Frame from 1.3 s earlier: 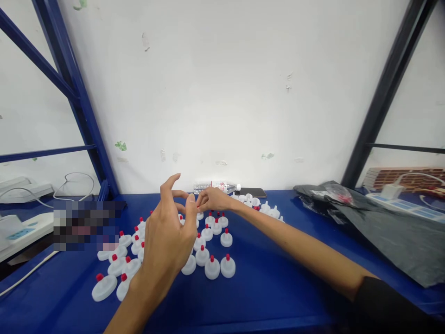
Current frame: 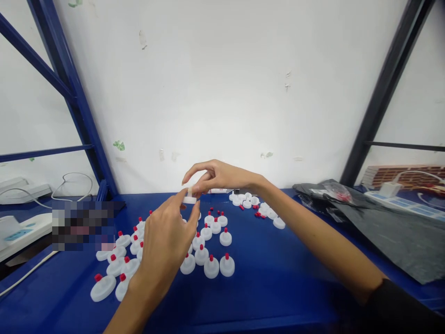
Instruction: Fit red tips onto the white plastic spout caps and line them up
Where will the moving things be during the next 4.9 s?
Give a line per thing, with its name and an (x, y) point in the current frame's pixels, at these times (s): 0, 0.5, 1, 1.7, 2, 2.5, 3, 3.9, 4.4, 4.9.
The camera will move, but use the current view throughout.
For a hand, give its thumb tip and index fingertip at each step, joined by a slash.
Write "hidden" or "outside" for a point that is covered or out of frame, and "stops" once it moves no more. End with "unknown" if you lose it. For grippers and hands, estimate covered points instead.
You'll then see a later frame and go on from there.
white spout cap: (189, 199) (193, 200) (193, 201) (190, 200) (189, 199) (191, 199) (190, 200) (207, 192) (209, 213) (210, 213)
small red tip: hidden hidden hidden (202, 178) (191, 186) (192, 186) (192, 187) (208, 185) (208, 196) (209, 206)
left hand: (196, 202)/(189, 190) (194, 205)/(192, 190) (197, 204)/(193, 191) (194, 205)/(190, 185) (194, 203)/(189, 182) (195, 203)/(191, 186) (196, 204)/(190, 185) (195, 201)/(184, 175) (195, 202)/(187, 178) (194, 201)/(187, 179)
right hand: (193, 187)/(187, 187) (218, 216)/(223, 212) (222, 223)/(222, 217) (205, 182)/(202, 183) (196, 190)/(192, 190) (195, 188)/(192, 190) (195, 190)/(192, 191) (208, 191)/(208, 190) (210, 212)/(209, 210) (206, 203)/(212, 202)

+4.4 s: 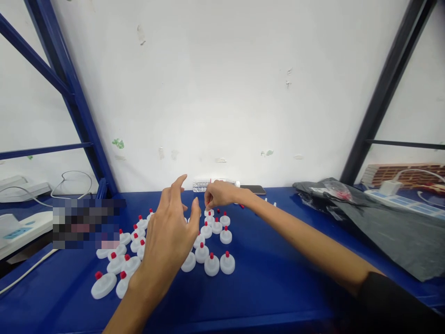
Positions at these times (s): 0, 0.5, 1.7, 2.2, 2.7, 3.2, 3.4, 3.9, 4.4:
white spout cap: hidden hidden (201, 197) (200, 198) (200, 198) (199, 198) (200, 196) (211, 209) (217, 247)
small red tip: (208, 195) (209, 205) stops
left hand: (194, 200)/(186, 176) (194, 200)/(187, 177) (205, 204)/(202, 197) (205, 204)/(201, 198) (203, 205)/(201, 197) (203, 203)/(200, 193) (203, 204)/(203, 191) (206, 202)/(200, 191) (199, 202)/(202, 197)
right hand: (209, 210)/(209, 208) (206, 201)/(212, 200) (219, 196)/(219, 195) (234, 205)/(236, 201) (225, 194)/(225, 195) (212, 196)/(209, 193) (211, 196)/(207, 194) (220, 208)/(222, 208) (216, 247)/(218, 240)

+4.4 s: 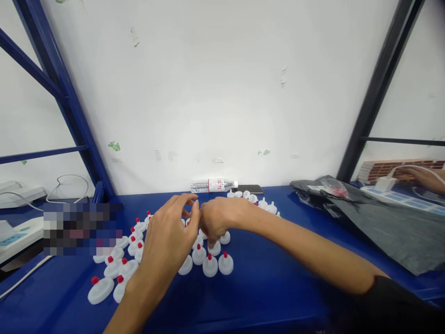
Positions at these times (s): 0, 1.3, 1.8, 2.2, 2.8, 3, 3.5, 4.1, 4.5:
white spout cap: hidden (223, 190) (216, 222) (238, 251) (238, 251) (244, 248) (200, 206) (188, 201) (188, 199)
left hand: (196, 203)/(198, 199) (197, 206)/(196, 191) (197, 202)/(198, 191) (193, 204)/(196, 205) (249, 265)/(250, 250) (243, 252)/(250, 248) (207, 210)/(206, 199) (196, 202)/(189, 183) (196, 199)/(185, 179)
right hand: (213, 248)/(216, 240) (219, 188)/(223, 190) (192, 198)/(198, 210) (202, 192)/(202, 197) (207, 190)/(210, 194) (210, 187)/(214, 191) (218, 206)/(221, 205) (215, 206)/(215, 207) (197, 188)/(192, 187)

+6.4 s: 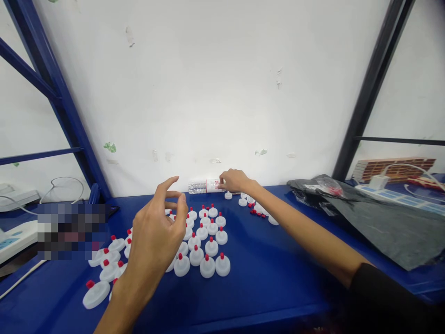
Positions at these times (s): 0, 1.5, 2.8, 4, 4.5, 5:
white spout cap: (228, 195) (183, 202) (207, 194) (222, 210) stops
white spout cap: (243, 201) (243, 201) (243, 201) (241, 202) (215, 218) (209, 216)
small red tip: hidden hidden (204, 187) (222, 203) stops
left hand: (184, 197)/(179, 178) (191, 202)/(187, 193) (188, 195)/(174, 175) (185, 200)/(183, 185) (223, 229)/(220, 210) (214, 216)/(213, 211)
right hand: (217, 189)/(220, 186) (212, 206)/(210, 208) (204, 189)/(202, 187) (242, 198)/(241, 196) (223, 217)/(222, 217) (252, 213)/(252, 213)

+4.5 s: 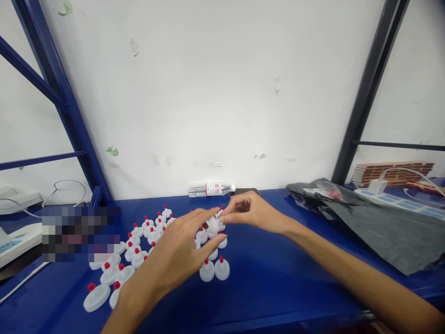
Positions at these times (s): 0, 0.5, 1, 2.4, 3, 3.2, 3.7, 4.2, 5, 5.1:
white spout cap: (214, 222) (210, 219) (210, 217) (232, 230) stops
white spout cap: hidden hidden hidden hidden (259, 210) (258, 211) (217, 224) (208, 223) (213, 222) (212, 222)
small red tip: hidden hidden hidden hidden hidden hidden hidden (252, 214) (232, 212) (230, 214)
left hand: (222, 232)/(220, 213) (214, 219)/(212, 214) (212, 220)/(212, 212) (212, 218)/(213, 197) (211, 218)/(213, 201) (212, 219)/(214, 203) (223, 230)/(223, 211) (217, 222)/(215, 211) (218, 226)/(219, 216) (218, 227)/(219, 216)
right hand: (223, 220)/(222, 220) (252, 216)/(251, 217) (258, 213)/(257, 218) (228, 229)/(226, 226) (255, 202)/(261, 203) (258, 209)/(259, 209) (226, 224)/(224, 222) (251, 216)/(255, 214) (229, 221)/(228, 214) (227, 222)/(227, 217)

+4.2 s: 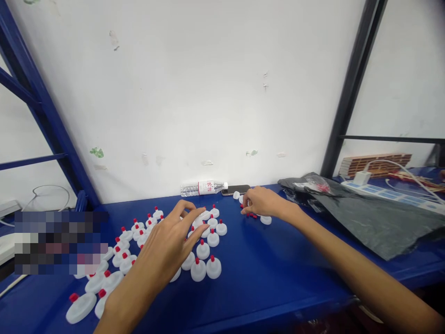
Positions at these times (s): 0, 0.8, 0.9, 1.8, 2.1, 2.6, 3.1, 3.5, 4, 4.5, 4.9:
white spout cap: (197, 224) (201, 222) (201, 222) (219, 227) (228, 242) stops
white spout cap: hidden hidden hidden hidden hidden (260, 209) (232, 220) (208, 226) (206, 225) stops
small red tip: (243, 212) (219, 211) (218, 213) (225, 229) (227, 233) stops
left hand: (206, 222)/(205, 210) (207, 226)/(209, 215) (207, 227)/(209, 216) (210, 222)/(207, 193) (205, 219)/(207, 195) (203, 220)/(207, 197) (221, 243)/(218, 213) (211, 232)/(213, 215) (209, 229)/(210, 212) (207, 228)/(206, 209) (207, 227)/(206, 208)
right hand: (243, 213)/(246, 211) (218, 220)/(218, 213) (216, 222)/(217, 216) (218, 223)/(217, 224) (225, 244)/(225, 242) (259, 211)/(264, 209) (241, 215)/(240, 215) (226, 205)/(223, 204) (243, 208)/(244, 213) (215, 218)/(212, 216) (214, 217)/(210, 215)

